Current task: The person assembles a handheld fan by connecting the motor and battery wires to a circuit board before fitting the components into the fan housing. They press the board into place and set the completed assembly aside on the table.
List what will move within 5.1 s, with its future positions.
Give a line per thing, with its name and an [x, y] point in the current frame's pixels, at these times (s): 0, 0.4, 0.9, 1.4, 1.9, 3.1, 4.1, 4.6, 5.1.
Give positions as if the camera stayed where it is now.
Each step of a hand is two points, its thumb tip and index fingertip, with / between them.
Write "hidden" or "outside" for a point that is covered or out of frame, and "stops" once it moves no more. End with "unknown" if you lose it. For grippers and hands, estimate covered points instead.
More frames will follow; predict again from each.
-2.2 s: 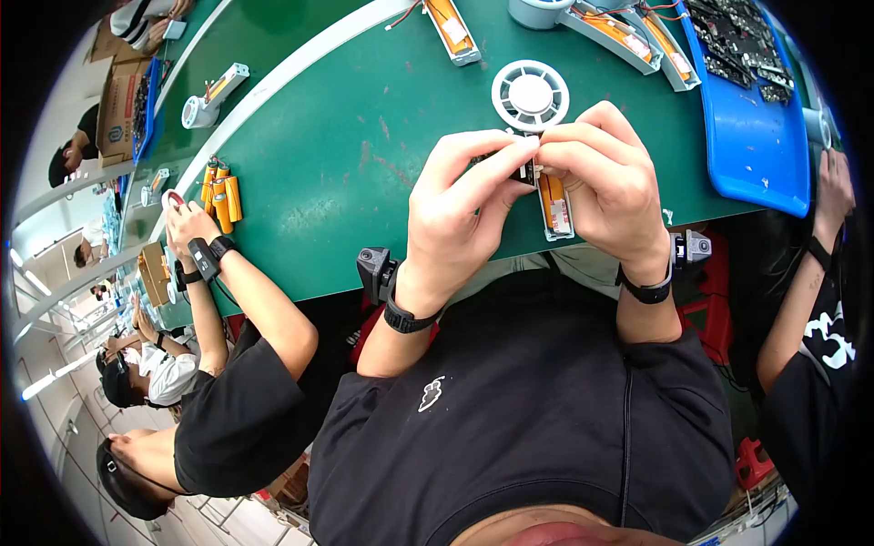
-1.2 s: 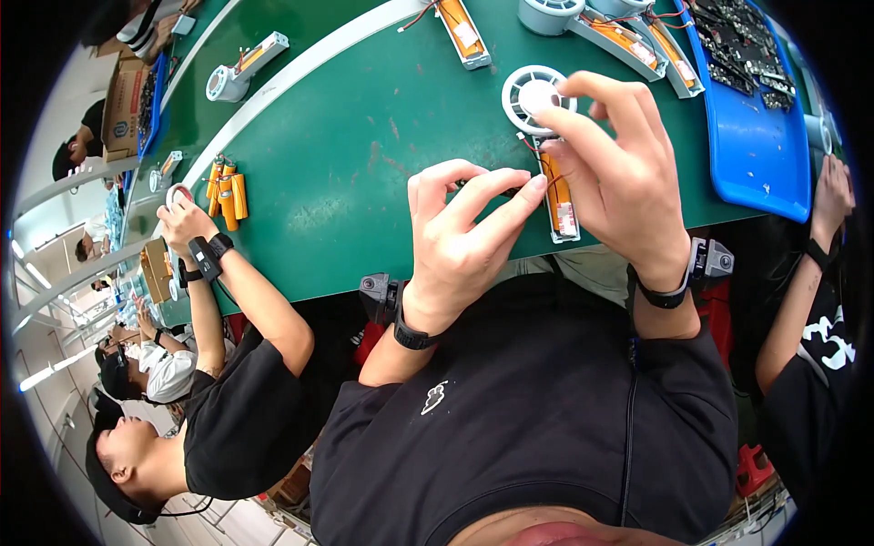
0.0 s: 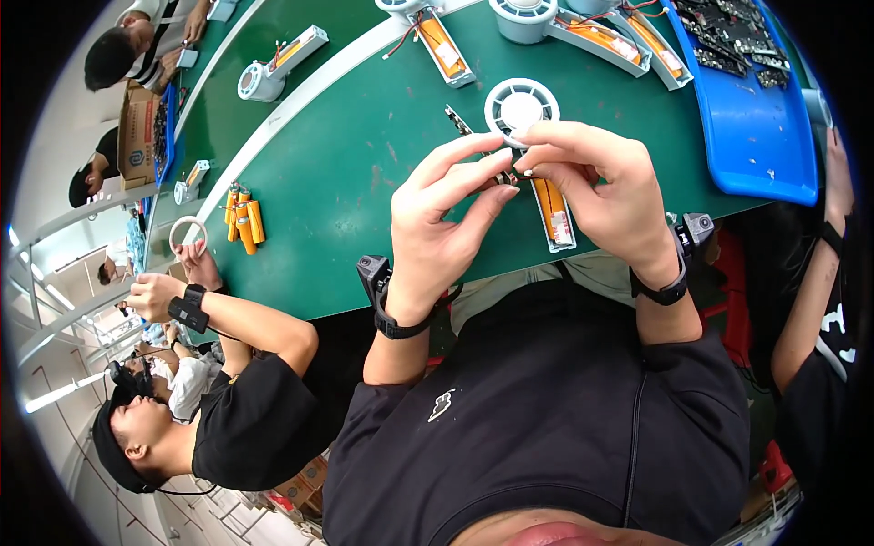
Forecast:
narrow black circuit board: [481, 145] [482, 142] [474, 140] [475, 150] [468, 150] [463, 145] [568, 191] [577, 179] [567, 163]
left hand: [509, 194]/[510, 155] [509, 190]/[511, 152] [512, 185]/[518, 159] [516, 185]/[524, 159] [513, 189]/[510, 164] [499, 173]/[499, 140] [510, 174]/[557, 131] [526, 171]/[544, 159] [534, 162]/[541, 148]
right hand: [544, 166]/[523, 142] [541, 166]/[513, 128] [533, 174]/[533, 103] [544, 191]/[547, 119] [540, 189]/[515, 161] [518, 167]/[507, 152] [569, 209]/[554, 187] [567, 200]/[583, 169] [569, 175]/[567, 150]

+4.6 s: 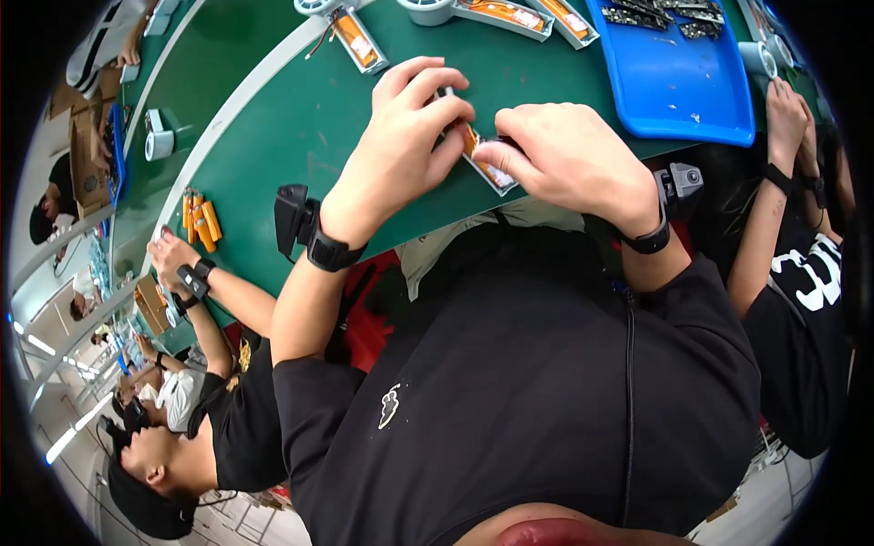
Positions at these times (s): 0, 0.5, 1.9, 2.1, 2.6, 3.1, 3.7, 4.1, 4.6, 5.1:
light blue handheld fan housing with orange battery: [463, 135] [462, 130] [457, 114] [457, 115] [453, 118] [445, 115] [435, 121] [434, 122] [453, 115] [448, 78]
narrow black circuit board: [503, 142] [493, 135] [516, 145] [512, 142] [511, 141] [526, 130] [528, 119] [511, 132] [504, 138] [489, 124]
left hand: [455, 140]/[470, 128] [461, 131]/[467, 118] [443, 137]/[454, 124] [445, 135]/[454, 123] [431, 144]/[445, 131] [440, 138]/[459, 121] [445, 139]/[447, 128] [447, 146]/[444, 137] [442, 147]/[445, 138] [416, 136]/[423, 128]
right hand: [495, 161]/[508, 133] [495, 139]/[492, 117] [500, 147]/[498, 117] [500, 145]/[495, 113] [496, 144]/[490, 111] [505, 134]/[496, 104] [500, 131]/[494, 104] [488, 142]/[482, 115] [510, 140]/[484, 118] [545, 103]/[538, 96]

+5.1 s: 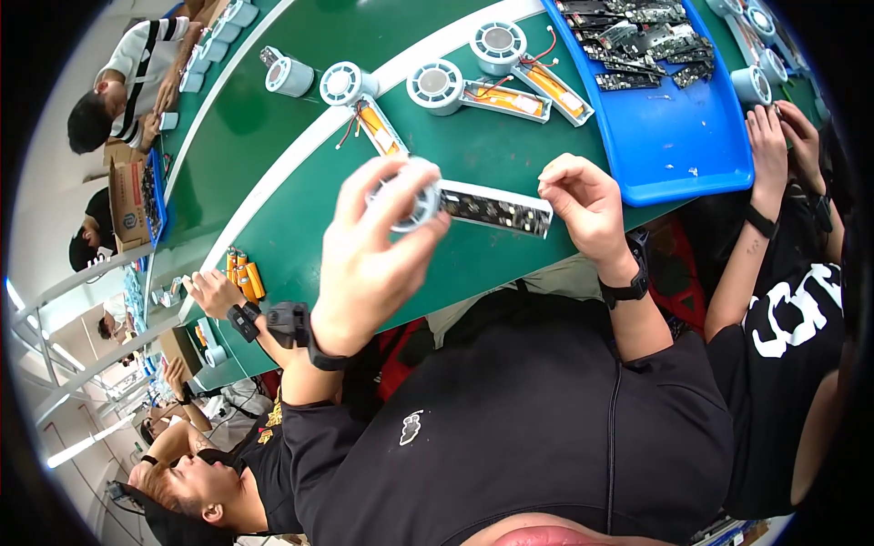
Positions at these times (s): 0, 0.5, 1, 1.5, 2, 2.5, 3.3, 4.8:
light blue handheld fan housing with orange battery: [451, 201] [394, 1] [392, 26] [392, 26] [392, 26] [392, 26] [392, 26] hidden
narrow black circuit board: [494, 210] outside outside outside outside outside outside hidden
light blue handheld fan housing with orange battery: [363, 109] [363, 109] [375, 113] [380, 127] [377, 130] [374, 127] [373, 126] [442, 180]
narrow black circuit board: hidden hidden hidden hidden hidden hidden [622, 87] [477, 257]
left hand: [434, 226]/[439, 221] [380, 8]/[378, 5] [374, 68]/[371, 60] [376, 69]/[372, 71] [372, 75]/[369, 77] [373, 75]/[370, 77] [370, 74]/[366, 77] [455, 254]/[452, 235]
right hand: [543, 184]/[538, 178] [539, 187]/[531, 188] [539, 186]/[544, 179] [541, 178]/[553, 169] [541, 192]/[549, 190] [531, 202]/[540, 195] [645, 106]/[641, 84] [491, 254]/[503, 229]

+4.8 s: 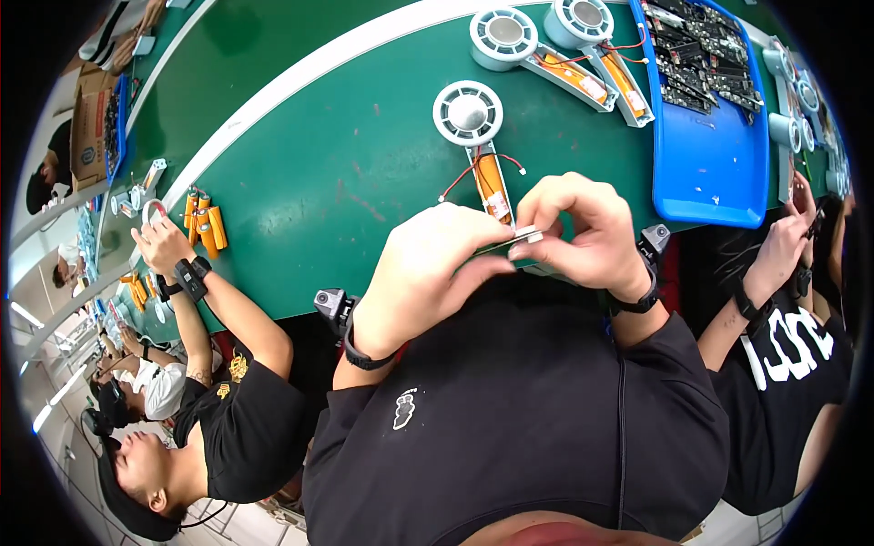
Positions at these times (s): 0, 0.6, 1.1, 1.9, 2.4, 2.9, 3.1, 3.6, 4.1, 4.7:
light blue handheld fan housing with orange battery: [479, 147] [479, 145] [480, 180] stops
narrow black circuit board: [503, 244] [378, 207] [403, 205] [453, 205] [458, 210] [466, 211] [429, 209] [449, 197] [448, 197] [455, 203]
left hand: [477, 236]/[481, 214] [396, 213]/[370, 201] [419, 201]/[415, 164] [459, 213]/[466, 184] [462, 216]/[464, 192] [479, 223]/[484, 201] [452, 211]/[452, 178] [462, 206]/[466, 168] [463, 205]/[464, 167] [467, 212]/[474, 174]
right hand: [519, 243]/[543, 220] [479, 178]/[439, 164] [509, 189]/[477, 175] [479, 195]/[470, 190] [482, 198]/[479, 194] [487, 192]/[497, 179] [507, 172]/[512, 154] [498, 173]/[491, 167] [485, 184]/[470, 174] [485, 191]/[472, 179]

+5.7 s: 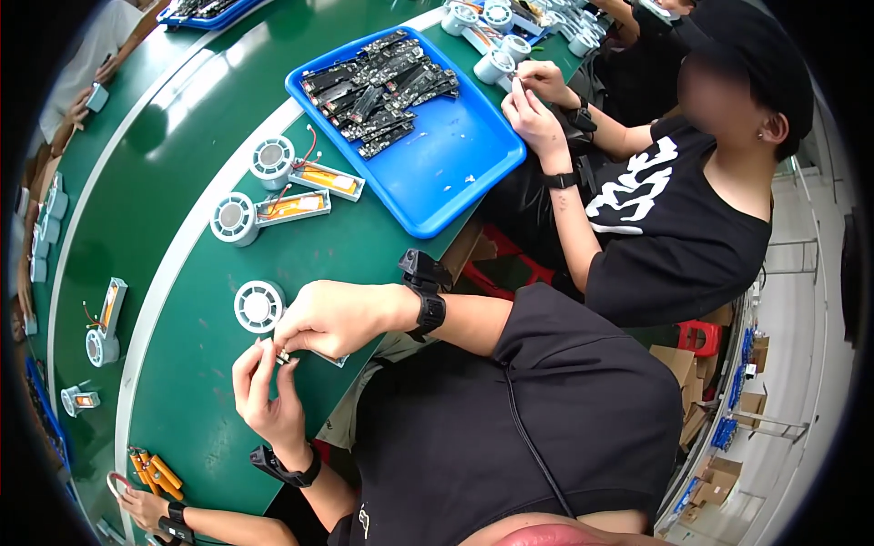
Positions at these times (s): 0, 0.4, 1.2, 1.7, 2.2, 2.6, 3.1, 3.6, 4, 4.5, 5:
narrow black circuit board: [280, 359] [285, 358] [286, 362] [287, 360] [287, 353] [282, 357] [277, 362] [285, 354] [291, 358] [300, 372] [296, 371]
left hand: [286, 362]/[269, 341] [287, 362]/[274, 341] [292, 361]/[275, 344] [297, 361]/[275, 343] [294, 353]/[271, 336] [297, 344]/[277, 331] [277, 361]/[263, 341] [293, 357]/[273, 336] [293, 348]/[277, 334] [298, 355]/[290, 341] [295, 356]/[293, 341]
right hand: [292, 354]/[293, 353] [297, 349]/[292, 353] [293, 352]/[286, 352] [299, 353]/[286, 351] [301, 349]/[279, 343] [295, 347]/[279, 337] [328, 315]/[312, 310] [297, 332]/[284, 330] [294, 335]/[284, 331] [298, 331]/[298, 329] [295, 333]/[291, 330]

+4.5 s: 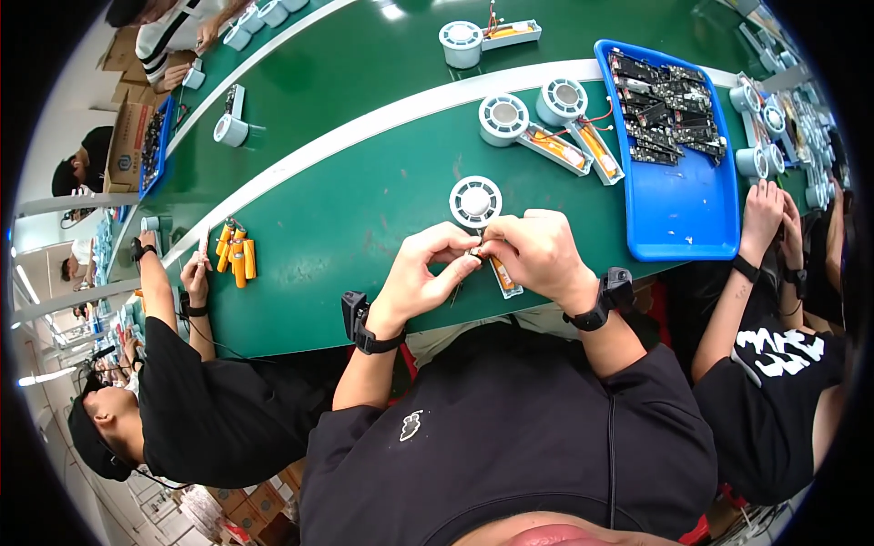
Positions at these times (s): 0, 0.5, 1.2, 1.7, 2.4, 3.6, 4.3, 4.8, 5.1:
narrow black circuit board: [462, 273] [460, 270] [453, 253] [455, 257] [457, 256] [520, 251] [534, 225] [533, 235] [525, 244]
light blue handheld fan housing with loose wires: [483, 40] [483, 40] [483, 40] [562, 29] [453, 123] [451, 141] stops
left hand: [473, 259]/[475, 244] [469, 258]/[477, 245] [468, 140]/[475, 127] [550, 45]/[537, 11] [440, 144]/[437, 103] [486, 277]/[500, 220] [507, 227]/[503, 221] [492, 234]/[500, 226] [484, 243]/[486, 237]
right hand: [489, 241]/[494, 239] [486, 241]/[488, 236] [477, 244]/[476, 228] [473, 242]/[476, 231] [475, 242]/[477, 231] [504, 264]/[502, 267] [533, 235]/[525, 214] [527, 239]/[518, 220] [521, 248]/[515, 226]

